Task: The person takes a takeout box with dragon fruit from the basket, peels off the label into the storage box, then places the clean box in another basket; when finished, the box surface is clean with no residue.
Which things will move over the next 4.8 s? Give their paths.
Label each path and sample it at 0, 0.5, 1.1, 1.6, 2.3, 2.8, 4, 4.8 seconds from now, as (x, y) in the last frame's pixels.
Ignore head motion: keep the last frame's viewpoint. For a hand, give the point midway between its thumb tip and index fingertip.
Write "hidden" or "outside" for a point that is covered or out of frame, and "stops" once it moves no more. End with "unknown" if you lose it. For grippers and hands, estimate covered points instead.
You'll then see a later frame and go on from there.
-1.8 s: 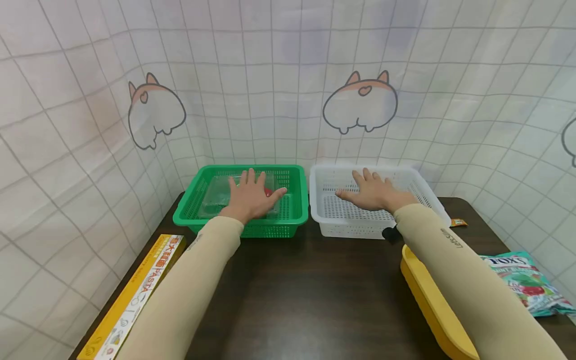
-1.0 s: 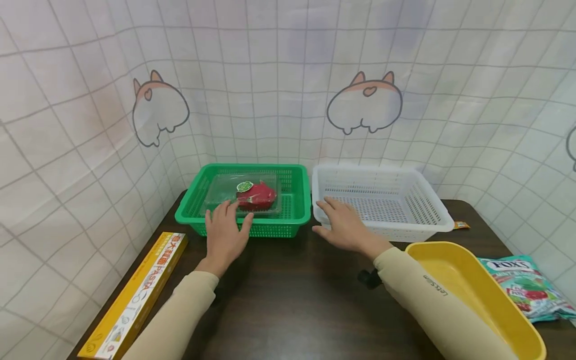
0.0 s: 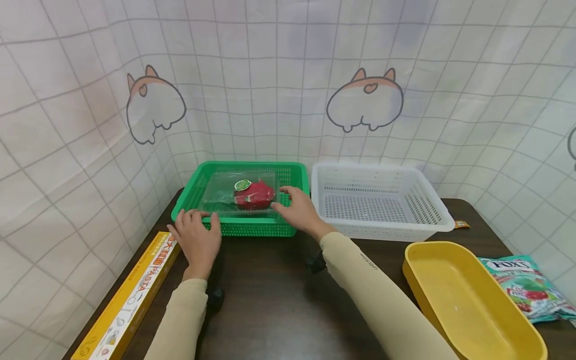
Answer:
clear plastic takeout box with dragon fruit: (239, 191) (239, 191) (239, 191) (240, 192) (242, 191) (250, 191) (289, 229) (307, 281)
round green sticker label: (242, 185) (242, 185) (242, 185) (243, 184) (243, 184) (247, 182) (296, 213) (311, 268)
right hand: (275, 195) (276, 193) (275, 194) (269, 203) (272, 197) (281, 187) (339, 220) (355, 278)

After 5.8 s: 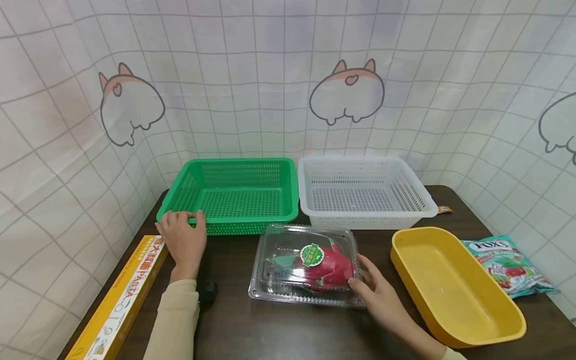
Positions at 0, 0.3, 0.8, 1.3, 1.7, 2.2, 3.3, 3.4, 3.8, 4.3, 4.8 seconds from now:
round green sticker label: (311, 255) (311, 256) (308, 258) (307, 256) (307, 256) (306, 258) (304, 251) (307, 240) (335, 239) (409, 246) (437, 266)
left hand: (201, 214) (202, 214) (206, 207) (247, 227) (264, 241) (264, 243) stops
right hand: (348, 261) (348, 260) (347, 263) (349, 258) (339, 256) (317, 254) (311, 241) (314, 235) (343, 233) (413, 242) (440, 260)

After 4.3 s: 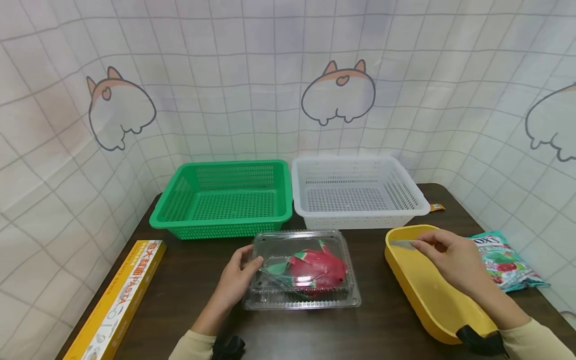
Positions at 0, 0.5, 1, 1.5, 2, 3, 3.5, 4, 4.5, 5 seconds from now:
clear plastic takeout box with dragon fruit: (301, 269) (301, 269) (301, 269) (300, 269) (300, 269) (302, 271) (303, 272) (302, 269) (318, 209) (347, 182)
round green sticker label: (402, 244) (430, 263) (426, 274) stops
left hand: (257, 249) (259, 249) (259, 249) (259, 249) (259, 249) (260, 261) (261, 262) (259, 259) (274, 205) (306, 182)
right hand: (406, 241) (433, 258) (428, 269) (426, 277) (427, 270) (392, 235) (413, 205) (410, 208) stops

